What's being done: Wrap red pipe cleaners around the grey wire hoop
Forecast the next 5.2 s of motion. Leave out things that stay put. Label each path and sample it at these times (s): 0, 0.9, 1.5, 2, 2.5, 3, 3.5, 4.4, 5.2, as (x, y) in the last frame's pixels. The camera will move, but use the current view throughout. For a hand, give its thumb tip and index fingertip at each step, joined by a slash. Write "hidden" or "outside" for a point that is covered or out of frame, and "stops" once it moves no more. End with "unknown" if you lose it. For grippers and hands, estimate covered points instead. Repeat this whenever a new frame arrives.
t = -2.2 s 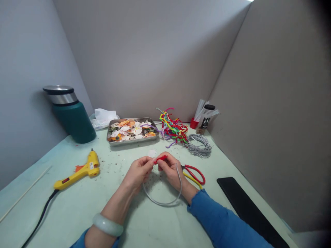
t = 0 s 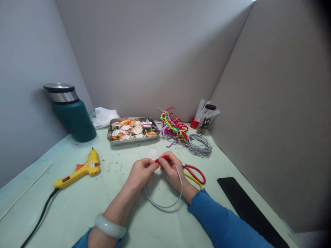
grey wire hoop: (165, 207) (165, 204) (167, 205) (167, 206) (166, 207) (166, 208) (166, 208) (163, 206) (157, 204)
left hand: (161, 162)/(157, 169) (156, 162)/(153, 165) (158, 158)/(157, 162) (158, 161)/(160, 163) (157, 159)/(155, 165) (160, 160)/(158, 165) (158, 162)/(160, 164) (157, 162)/(159, 169) (158, 162)/(157, 169)

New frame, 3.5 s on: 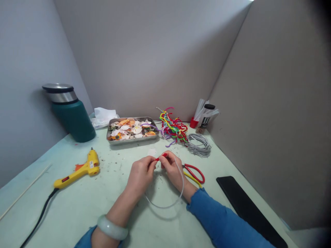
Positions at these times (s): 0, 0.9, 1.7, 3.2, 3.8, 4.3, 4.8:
grey wire hoop: (165, 207) (162, 206) (157, 203) (128, 167) (141, 172) (155, 190) (156, 202)
left hand: (158, 162)/(159, 164) (156, 162)/(158, 169) (157, 161)/(156, 168) (161, 164)/(166, 169) (161, 165)/(162, 169) (161, 165)/(160, 168) (160, 164)/(159, 169)

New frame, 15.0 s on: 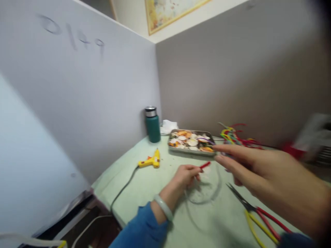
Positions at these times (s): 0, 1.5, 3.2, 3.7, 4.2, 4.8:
grey wire hoop: (207, 200) (213, 215) hidden hidden (207, 185) (203, 193)
red pipe cleaner: (205, 165) (206, 164) hidden hidden (203, 155) (200, 155)
right hand: (221, 162)/(215, 154) (215, 162)/(214, 164) unknown

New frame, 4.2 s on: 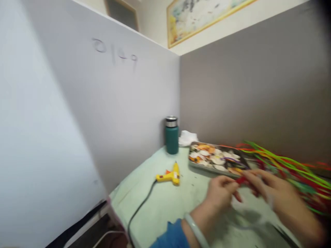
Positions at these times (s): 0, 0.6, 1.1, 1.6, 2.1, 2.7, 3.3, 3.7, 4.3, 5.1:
grey wire hoop: (253, 225) (247, 234) (243, 231) (237, 230) (248, 247) outside outside outside outside outside
red pipe cleaner: (242, 180) (236, 180) (236, 182) (236, 178) (237, 180) (243, 191) (245, 193) stops
left hand: (229, 177)/(230, 180) (232, 183)/(232, 187) (230, 185)/(232, 185) (234, 183)/(232, 184) (238, 186)/(237, 189) (246, 195)/(245, 189) (245, 195)/(244, 193) (245, 195)/(243, 195) (245, 196)/(243, 196) (248, 197)/(246, 197)

